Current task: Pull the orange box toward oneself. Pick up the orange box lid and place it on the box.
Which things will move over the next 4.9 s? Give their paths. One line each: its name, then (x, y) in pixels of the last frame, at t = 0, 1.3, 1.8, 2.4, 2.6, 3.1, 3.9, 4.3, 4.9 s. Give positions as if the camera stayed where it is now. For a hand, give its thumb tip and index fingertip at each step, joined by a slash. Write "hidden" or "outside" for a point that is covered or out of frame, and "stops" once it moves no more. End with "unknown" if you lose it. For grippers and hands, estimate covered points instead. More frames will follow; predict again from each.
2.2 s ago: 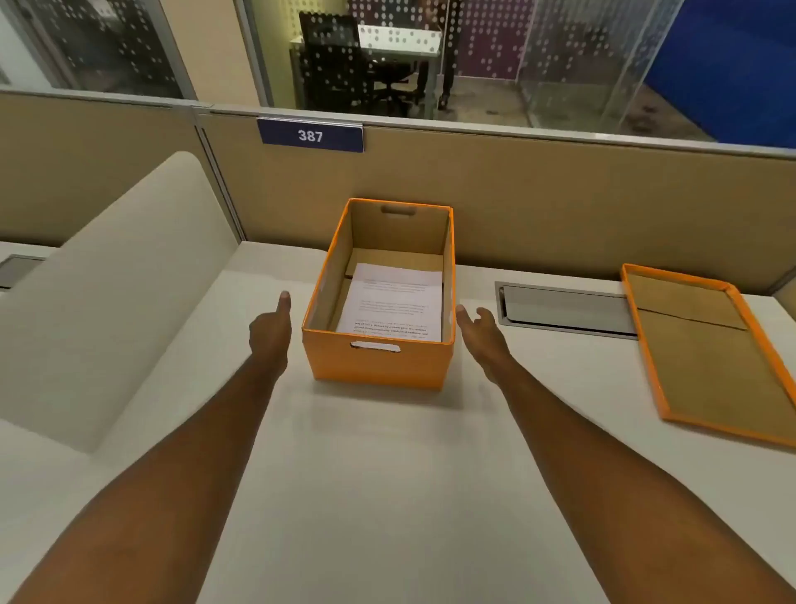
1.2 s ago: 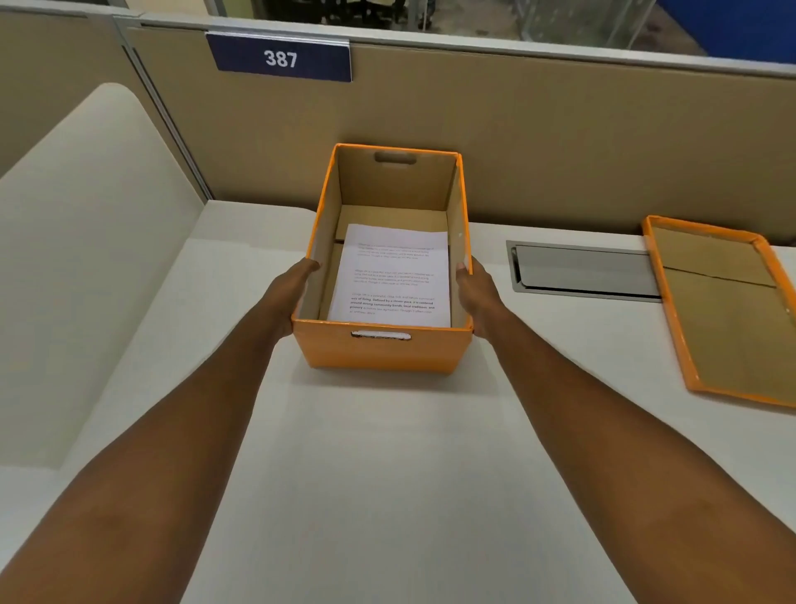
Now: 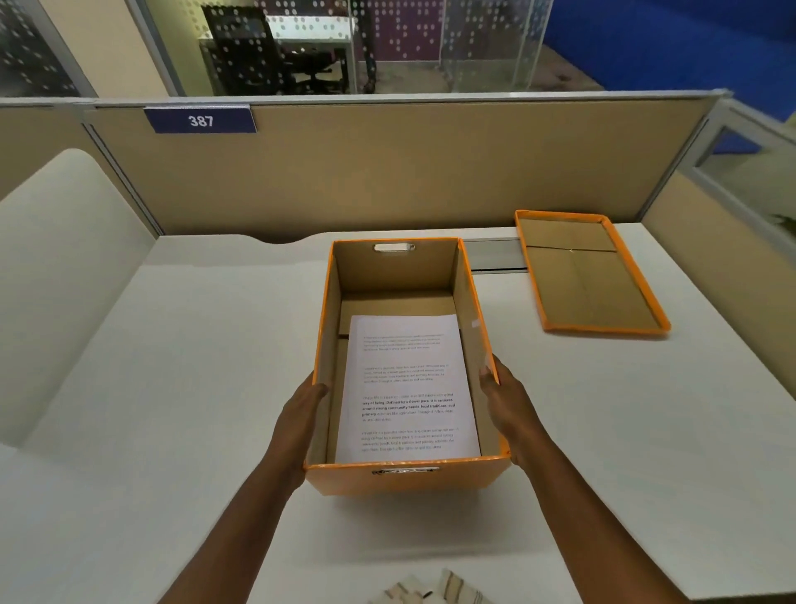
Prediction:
orange cardboard box: (404, 367) (421, 387) (406, 377) stops
orange box lid: (587, 271) (587, 271) (587, 271) (587, 271) (587, 271) (579, 275) (593, 257) (624, 219) (527, 240)
left hand: (327, 378)/(333, 376) (351, 407)/(356, 410) (471, 368)/(451, 349) (568, 300)/(561, 318) (560, 295)/(557, 313) (554, 300)/(549, 307) (544, 310)/(541, 303) (668, 203)/(641, 236) (555, 259)/(531, 242)
right hand: (482, 363)/(482, 351) (500, 394)/(501, 380) (532, 371)/(531, 367) (610, 310)/(615, 316) (629, 295)/(645, 298) (643, 292)/(657, 297) (685, 258)/(671, 254) (666, 249)/(685, 224) (589, 289)/(611, 262)

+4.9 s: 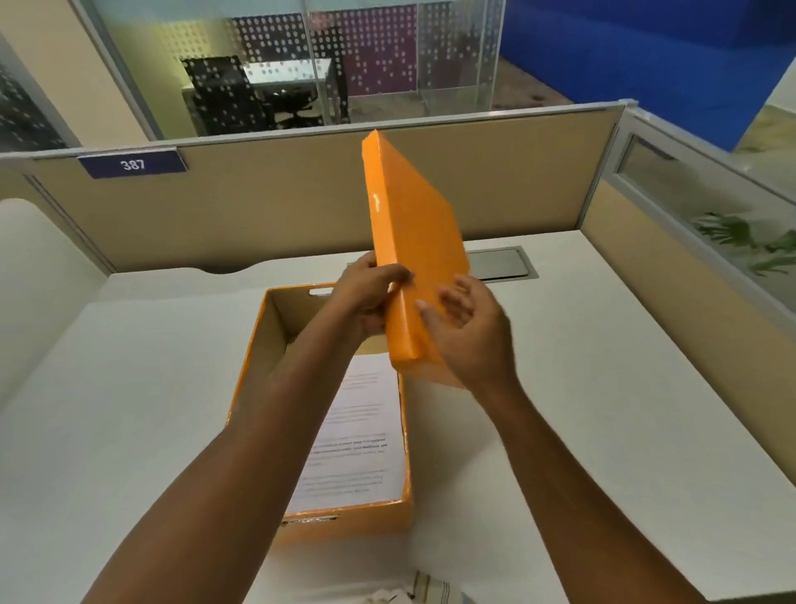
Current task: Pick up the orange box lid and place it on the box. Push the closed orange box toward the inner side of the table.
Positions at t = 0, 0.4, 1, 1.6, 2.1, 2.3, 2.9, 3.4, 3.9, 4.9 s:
orange box lid: (418, 255) (382, 291) (319, 373) (320, 376) (316, 385) (316, 389) (324, 389) (332, 392) stops
left hand: (409, 272)/(397, 257) (296, 310)/(309, 286) (202, 416)/(213, 377) (226, 397)/(220, 374) (232, 403)/(227, 381) (237, 402)/(228, 376) (254, 333)/(240, 315) (269, 330)/(253, 312) (272, 319)/(252, 297) (259, 304)/(250, 293)
right hand: (428, 299)/(462, 271) (466, 313)/(479, 321) (396, 410)/(417, 396) (387, 400)/(411, 391) (383, 396)/(409, 392) (384, 397)/(410, 394) (367, 335)/(391, 307) (364, 323)/(387, 301) (366, 311)/(388, 302) (387, 281)/(402, 274)

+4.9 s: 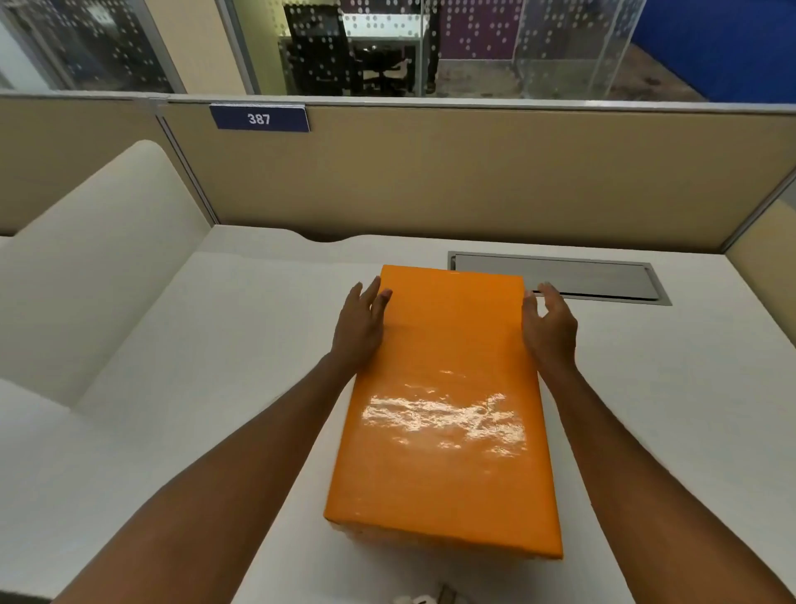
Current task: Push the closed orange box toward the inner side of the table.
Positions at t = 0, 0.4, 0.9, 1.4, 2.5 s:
orange cardboard box: (438, 545) (436, 538) (437, 542) (435, 534) (219, 336)
orange box lid: (448, 399) (446, 396) (445, 395) (438, 389) (224, 242)
left hand: (386, 294)/(373, 278) (357, 396)/(356, 379) (359, 405)/(359, 383) (328, 411)/(352, 404) (128, 265)/(133, 263)
right hand: (530, 293)/(542, 285) (540, 415)/(543, 399) (543, 432)/(544, 406) (550, 452)/(532, 422) (275, 268)/(281, 257)

